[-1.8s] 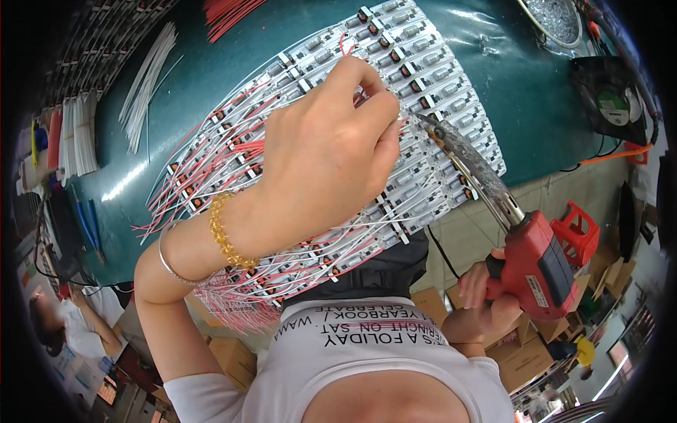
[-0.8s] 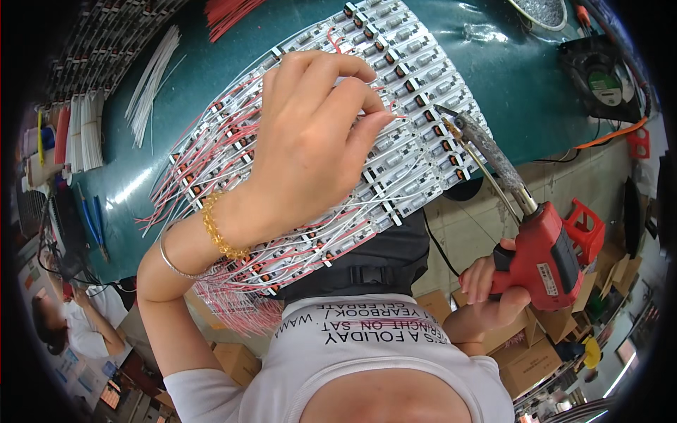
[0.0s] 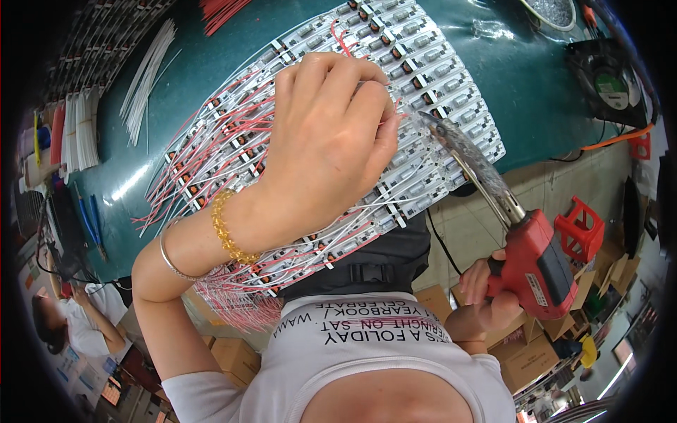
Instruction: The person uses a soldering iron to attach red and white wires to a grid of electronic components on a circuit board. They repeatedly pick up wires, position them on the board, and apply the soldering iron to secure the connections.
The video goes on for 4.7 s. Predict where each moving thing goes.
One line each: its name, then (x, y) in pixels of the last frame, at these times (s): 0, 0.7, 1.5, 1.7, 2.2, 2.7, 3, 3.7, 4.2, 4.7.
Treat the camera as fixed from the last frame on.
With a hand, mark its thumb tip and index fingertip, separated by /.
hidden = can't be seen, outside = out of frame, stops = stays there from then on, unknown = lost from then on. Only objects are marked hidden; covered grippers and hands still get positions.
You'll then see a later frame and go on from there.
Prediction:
red soldering gun: (527, 247) (530, 256) (526, 258) (530, 250) (538, 240) (550, 267) (526, 268) (534, 270) (525, 278) (529, 281)
small bunch of red wires: (392, 121) (395, 125) (405, 128) (393, 126) (359, 123) stops
small bunch of red wires: hidden hidden hidden hidden outside (388, 163) (391, 157) (393, 156) (401, 176) hidden
right hand: (511, 303)/(492, 242) (520, 317)/(501, 244) (510, 316)/(501, 245) (513, 309)/(499, 239) (523, 299)/(506, 231) (530, 327)/(512, 249) (513, 327)/(501, 256) (512, 331)/(508, 252) (512, 332)/(502, 264) (509, 336)/(496, 265)

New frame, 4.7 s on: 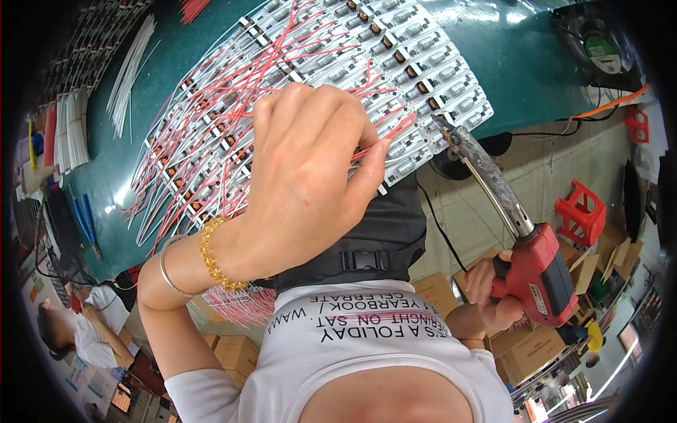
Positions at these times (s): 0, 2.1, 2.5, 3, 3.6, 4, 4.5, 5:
red soldering gun: (533, 257) (526, 278) (521, 274) (522, 274) (524, 274) (542, 260) (558, 218) (581, 201)
small bunch of red wires: (355, 92) (355, 92) (355, 92) (355, 92) (355, 92) (355, 92) (355, 92) (326, 85)
small bunch of red wires: hidden (401, 176) (400, 171) (400, 171) (399, 170) (406, 169) outside hidden
right hand: (515, 319)/(497, 242) (512, 330)/(502, 255) (504, 326)/(494, 260) (503, 324)/(494, 260) (506, 325)/(497, 255) (518, 316)/(509, 237) (532, 271)/(528, 197) (557, 243)/(549, 176)

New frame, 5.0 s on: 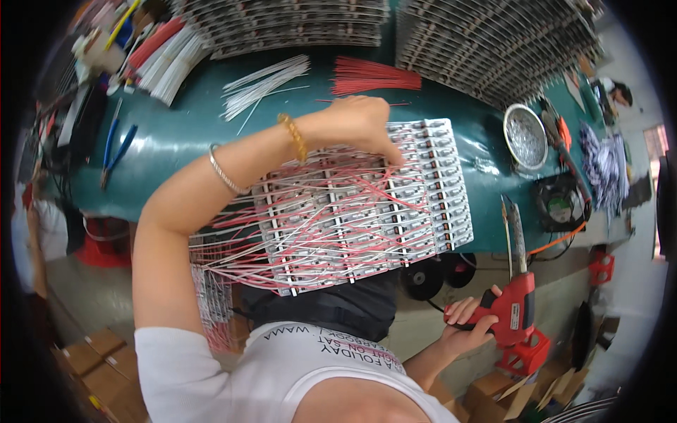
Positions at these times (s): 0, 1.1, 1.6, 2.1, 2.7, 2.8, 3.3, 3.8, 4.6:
red soldering gun: (516, 296) (527, 268) (521, 256) (523, 274) (510, 281) (497, 267) (471, 223) (544, 243) (491, 244)
circuit board panel with red and white wires: (365, 203) (188, 303) stops
white circuit board panel: hidden hidden outside outside (427, 202) (429, 200) (429, 192) stops
small bunch of white wires: hidden hidden hidden hidden hidden hidden (277, 77) (265, 69) (292, 171)
left hand: (392, 163)/(370, 126) (154, 268)/(153, 268) unknown
right hand: (497, 320)/(496, 283) (518, 279)/(507, 246) (506, 272)/(503, 244) (504, 285)/(507, 260) (473, 275)/(477, 268) (463, 260)/(465, 255) (458, 241)/(484, 226) (523, 253)/(542, 240) (475, 297)/(467, 248)

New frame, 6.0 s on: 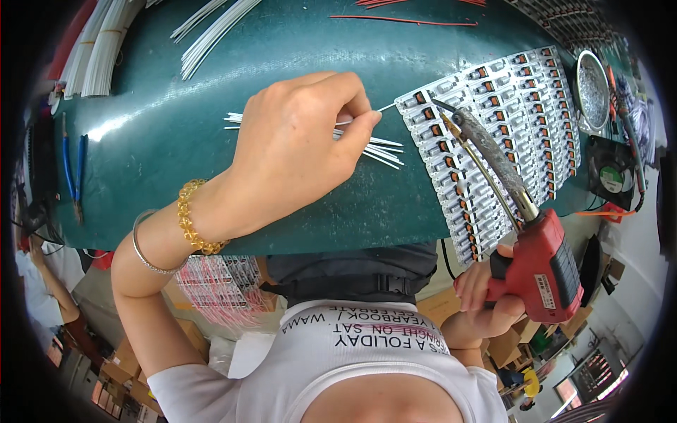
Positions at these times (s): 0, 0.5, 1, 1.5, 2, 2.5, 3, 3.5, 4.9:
red soldering gun: (537, 245) (524, 252) (521, 247) (527, 254) (522, 265) (518, 265) (526, 265) (523, 276) (510, 271)
small bunch of white wires: (330, 135) (339, 137) (339, 138) (341, 137) (347, 148) (348, 150) (349, 148) (358, 169) (359, 164)
left hand: (368, 116)/(351, 114) (366, 129)/(360, 124) (368, 126)/(356, 126) (365, 126)/(355, 125) (372, 136)/(367, 133) (370, 133)/(366, 130) (376, 135)/(377, 131) (391, 164)/(388, 158) (384, 157)/(383, 151)
right hand: (519, 313)/(499, 234) (510, 323)/(490, 244) (503, 312)/(485, 252) (505, 316)/(490, 243) (509, 329)/(491, 252) (488, 321)/(483, 260) (506, 323)/(490, 247) (512, 336)/(494, 257) (491, 327)/(480, 263)

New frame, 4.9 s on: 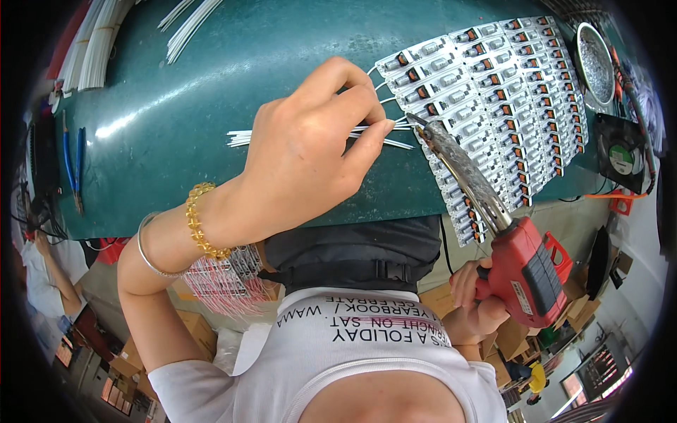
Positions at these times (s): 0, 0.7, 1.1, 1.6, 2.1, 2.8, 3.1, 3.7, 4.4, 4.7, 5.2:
red soldering gun: (516, 254) (534, 261) (516, 270) (522, 273) (517, 281) (522, 279) (525, 286) (517, 290) (523, 293) (513, 294) (517, 299)
small bunch of white wires: (344, 134) (340, 140) (346, 151) (345, 150) (355, 169) (349, 166) (357, 169) (361, 171) (354, 170) (358, 172) (360, 170)
left hand: (370, 126)/(369, 120) (376, 136)/(378, 125) (374, 143)/(366, 140) (374, 141)/(366, 138) (392, 158)/(391, 152) (392, 153)/(388, 151) (391, 163)/(390, 159) (392, 169)/(391, 167) (392, 173)/(388, 171) (397, 187)/(398, 184) (399, 185)/(399, 185)
right hand: (495, 316)/(484, 246) (510, 322)/(497, 241) (490, 329)/(486, 262) (484, 327)/(494, 260) (498, 340)/(493, 268) (500, 341)/(494, 266) (503, 341)/(494, 269) (497, 348)/(486, 280) (489, 351)/(486, 285) (472, 344)/(484, 287) (490, 355)/(490, 283)

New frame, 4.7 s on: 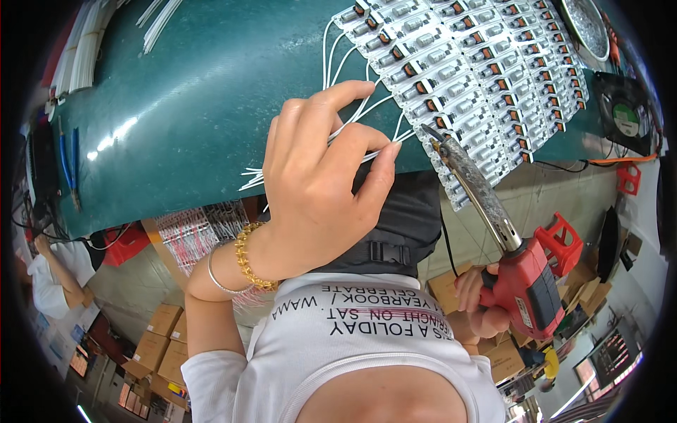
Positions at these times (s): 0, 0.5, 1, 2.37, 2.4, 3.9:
red soldering gun: (521, 271) (526, 274) (525, 278) (539, 237) (539, 235) (514, 286)
small bunch of white wires: (341, 143) (343, 140) (333, 140) (318, 133) stops
small bunch of white wires: hidden hidden hidden outside outside (371, 188)
left hand: (375, 147)/(374, 142) (377, 145)/(375, 143) (386, 162)/(392, 157) outside outside (372, 179)/(367, 187)
right hand: (478, 328)/(490, 264) (498, 340)/(494, 258) (505, 338)/(499, 263) (524, 294)/(510, 223) (522, 292)/(509, 223) (472, 321)/(484, 274)

